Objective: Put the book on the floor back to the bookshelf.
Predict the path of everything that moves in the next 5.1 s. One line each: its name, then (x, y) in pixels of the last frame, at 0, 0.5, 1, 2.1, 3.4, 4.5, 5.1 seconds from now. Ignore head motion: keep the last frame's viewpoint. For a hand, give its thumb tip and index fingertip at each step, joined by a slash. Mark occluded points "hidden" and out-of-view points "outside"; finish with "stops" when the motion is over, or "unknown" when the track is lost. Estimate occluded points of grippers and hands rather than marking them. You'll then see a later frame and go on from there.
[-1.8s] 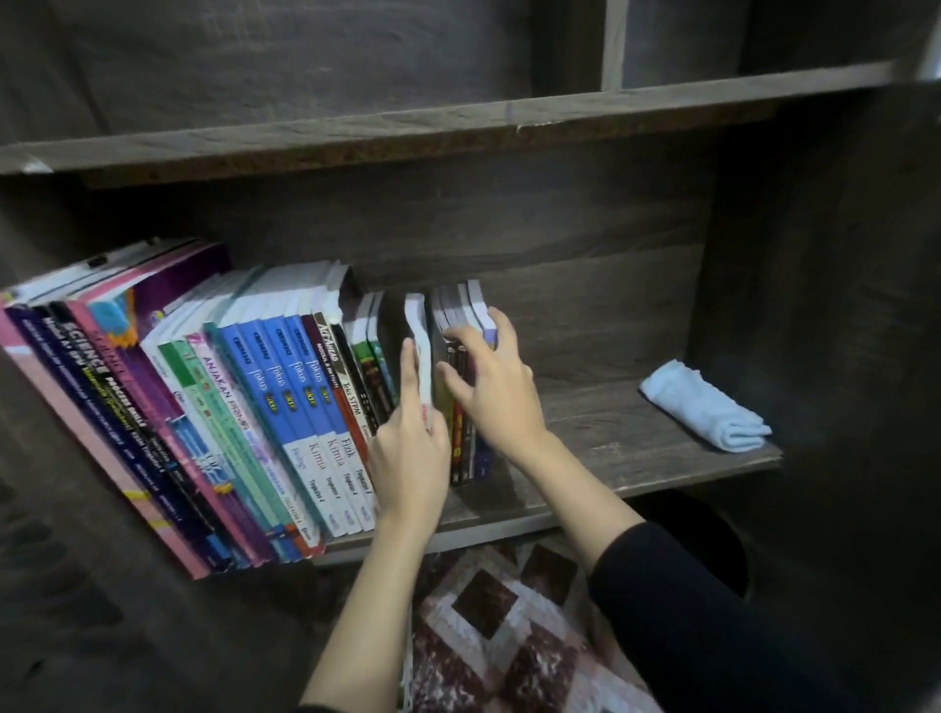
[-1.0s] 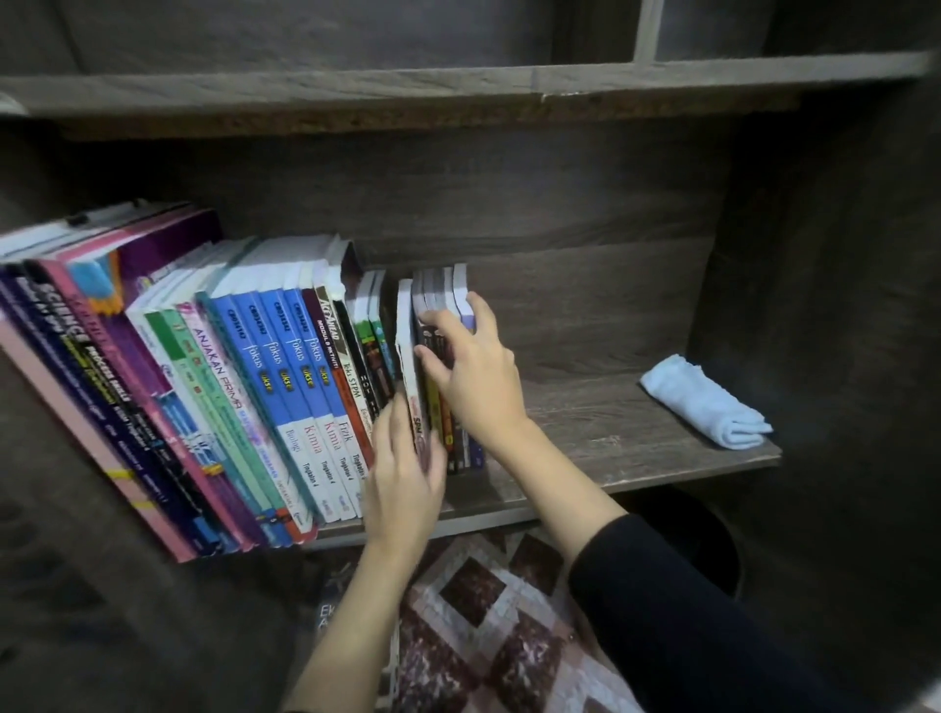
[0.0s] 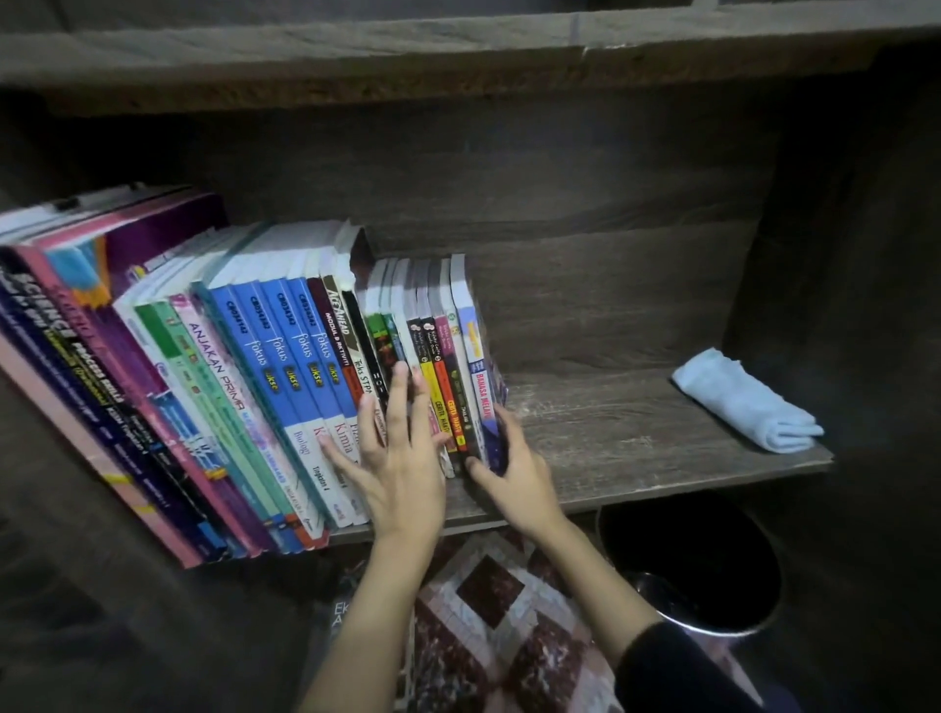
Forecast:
blue-violet book with yellow title: (476, 365) (476, 365) (474, 337) (464, 339) (332, 430) (427, 347) (441, 368)
bunch of small black, yellow and red books: (443, 378) (443, 378) (443, 378) hidden (461, 391) (474, 395) (485, 396)
left hand: (437, 440)/(411, 380) (422, 458)/(408, 386) (483, 334)/(449, 298) (451, 333)/(439, 364) (303, 335)/(282, 351) (424, 311)/(415, 293) (452, 371)/(437, 353)
right hand: (469, 458)/(493, 400) (489, 465)/(501, 397) (484, 440)/(498, 391) (483, 479)/(494, 433) (440, 338)/(441, 298) (456, 339)/(459, 295) (470, 339)/(475, 294)

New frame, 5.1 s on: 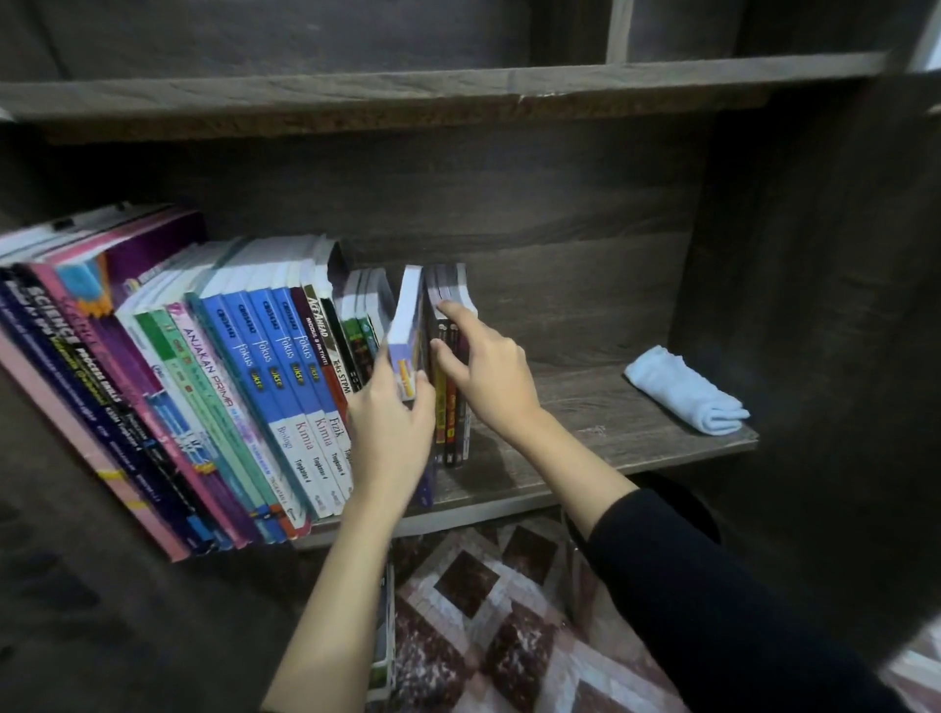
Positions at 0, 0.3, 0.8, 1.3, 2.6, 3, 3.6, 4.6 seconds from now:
blue-violet book with yellow title: (410, 365) (408, 371) (395, 373) (400, 372) (394, 344) (416, 455) stops
bunch of small black, yellow and red books: (451, 390) (449, 390) (432, 392) (434, 378) (431, 376) (431, 376) (437, 385) (437, 385)
left hand: (420, 367)/(407, 352) (414, 374)/(396, 351) (431, 443)/(375, 376) (438, 471)/(382, 373) (442, 455)/(391, 360) (438, 458)/(396, 361) (435, 441)/(407, 359) (303, 665)/(301, 672)
right hand: (436, 340)/(440, 300) (428, 341)/(433, 302) (409, 341)/(416, 302) (429, 463)/(453, 388) (453, 468)/(459, 395) (446, 463)/(460, 394) (468, 454)/(463, 428) (390, 648)/(409, 659)

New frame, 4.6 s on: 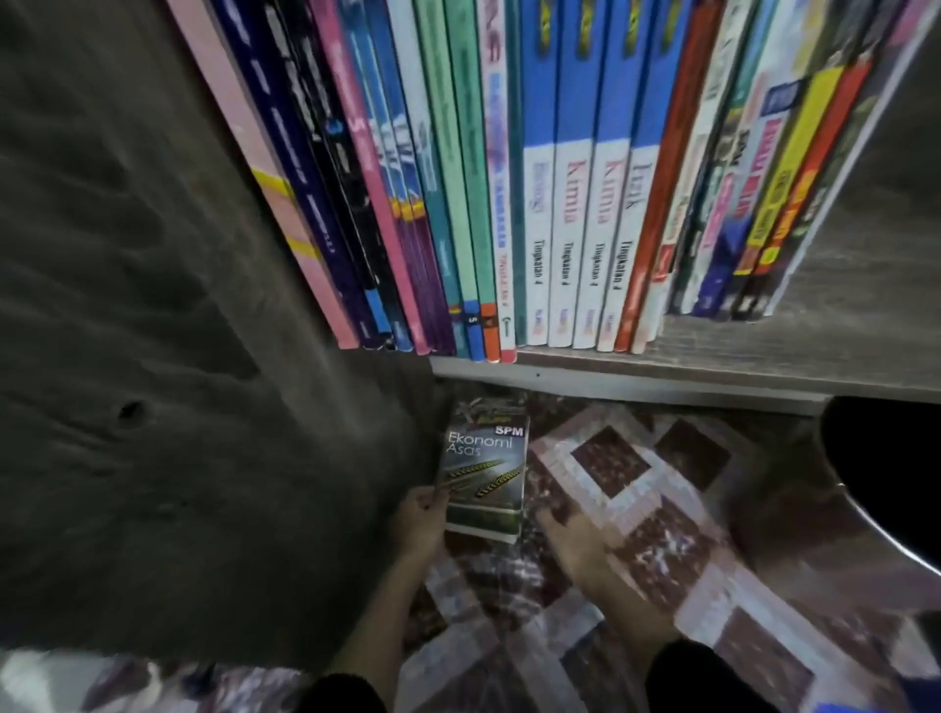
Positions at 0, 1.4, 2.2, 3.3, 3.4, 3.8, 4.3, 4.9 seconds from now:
grey Ekonomi Asas book: (485, 459) (490, 449) (503, 452) (537, 479) (543, 478) (635, 489) outside outside
thick purple novel: (482, 529) (496, 530) (504, 532) (536, 555) (547, 550) (634, 558) outside outside
thin white book with cartoon deer: hidden hidden hidden (481, 462) (484, 466) (541, 458) (669, 440) outside
left hand: (442, 491)/(436, 494) (463, 472)/(435, 500) (465, 465)/(453, 501) (537, 505)/(527, 510) (540, 494)/(530, 505) (615, 487)/(603, 514) outside/(861, 633) outside
right hand: (535, 505)/(548, 520) (504, 498)/(502, 501) (512, 485)/(507, 500) (532, 484)/(534, 480) (534, 478)/(538, 483) (626, 479)/(625, 497) outside outside

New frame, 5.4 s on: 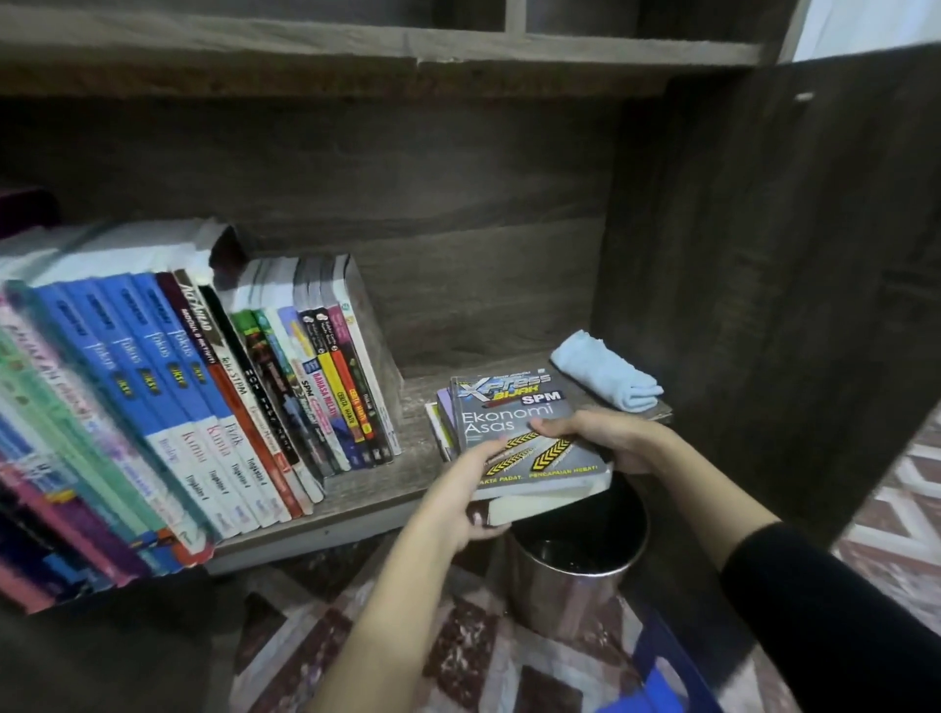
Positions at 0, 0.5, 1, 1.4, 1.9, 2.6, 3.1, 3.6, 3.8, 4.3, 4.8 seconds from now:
grey Ekonomi Asas book: (526, 428) (508, 415) (514, 407) (573, 309) (566, 383) (556, 474) stops
thick purple novel: (544, 498) (525, 497) (516, 480) (582, 350) (572, 435) (537, 402) stops
thin white book with cartoon deer: (438, 428) (440, 427) (439, 420) (505, 353) (526, 386) (516, 388) (495, 332) (386, 341) (383, 357) stops
left hand: (514, 439)/(515, 462) (512, 442)/(514, 463) (513, 421)/(526, 438) (478, 364)/(483, 359) (493, 410)/(497, 400) (493, 411)/(496, 401) (436, 365)/(432, 335) (411, 320)/(369, 249) (403, 350)/(370, 282) (382, 348)/(365, 281) (380, 347)/(362, 282)
right hand: (524, 429)/(529, 440) (525, 476)/(517, 391) (533, 460)/(527, 418) (528, 379)/(583, 373) (529, 401)/(557, 424) (527, 396)/(580, 383) (508, 381)/(525, 332) (396, 413)/(399, 357) (385, 419)/(387, 377) (387, 452)/(393, 402) (390, 458)/(393, 410)

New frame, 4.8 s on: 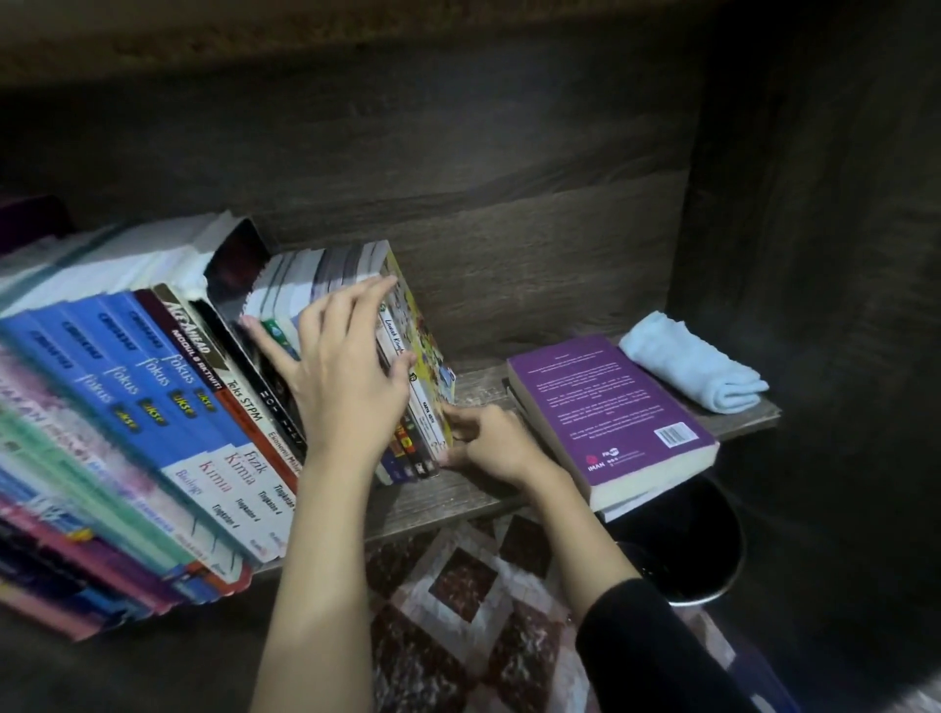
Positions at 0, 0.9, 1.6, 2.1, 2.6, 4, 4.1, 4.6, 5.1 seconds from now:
grey Ekonomi Asas book: (632, 504) (632, 504) (632, 504) (632, 504) (632, 504) (632, 504) (632, 504) (632, 504) (600, 432)
thick purple novel: (609, 413) (593, 408) (580, 378) (527, 328) (440, 365) (445, 356) (447, 354) (411, 277) (411, 277)
left hand: (415, 351)/(390, 276) (575, 425)/(569, 454) (502, 376)/(533, 397) (471, 285)/(438, 230) (467, 380)/(425, 280) (420, 343)/(406, 272) (422, 350)/(409, 271) (525, 355)/(517, 347) (568, 446)/(541, 457)
right hand: (436, 470)/(439, 412) (618, 396)/(661, 404) (582, 395)/(578, 387) (495, 396)/(544, 355) (439, 446)/(470, 382) (460, 443)/(475, 390) (472, 446)/(476, 390) (608, 381)/(604, 371) (619, 420)/(660, 419)

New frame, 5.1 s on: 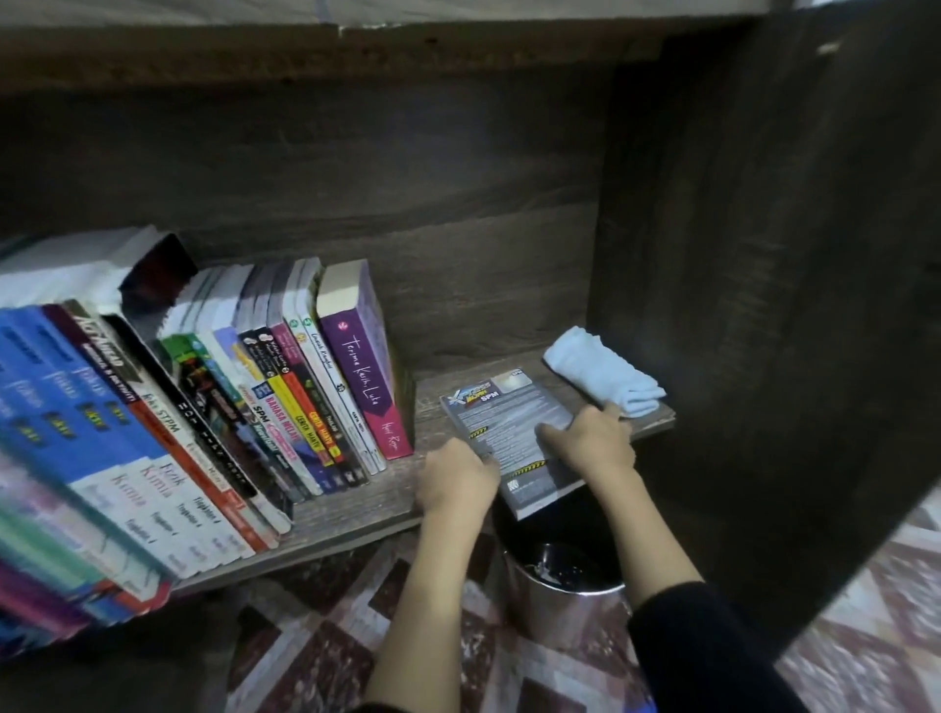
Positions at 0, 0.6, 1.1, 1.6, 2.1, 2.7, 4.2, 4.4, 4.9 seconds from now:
grey Ekonomi Asas book: (515, 437) (523, 400) (447, 340) (383, 369) (385, 365) (389, 371) (345, 284) stops
left hand: (490, 451)/(468, 463) (470, 421)/(476, 414) (407, 302)/(405, 262) (400, 358)/(378, 285) (385, 368)/(365, 301) (382, 360)/(360, 298) (378, 374)/(377, 299) (414, 363)/(416, 300) (649, 455)/(650, 419)
right hand: (538, 426)/(576, 424) (534, 403)/(552, 386) (446, 386)/(467, 359) (386, 426)/(398, 379) (404, 464)/(403, 375) (417, 449)/(410, 377) (462, 422)/(452, 391) (512, 419)/(497, 395) (771, 510)/(750, 486)

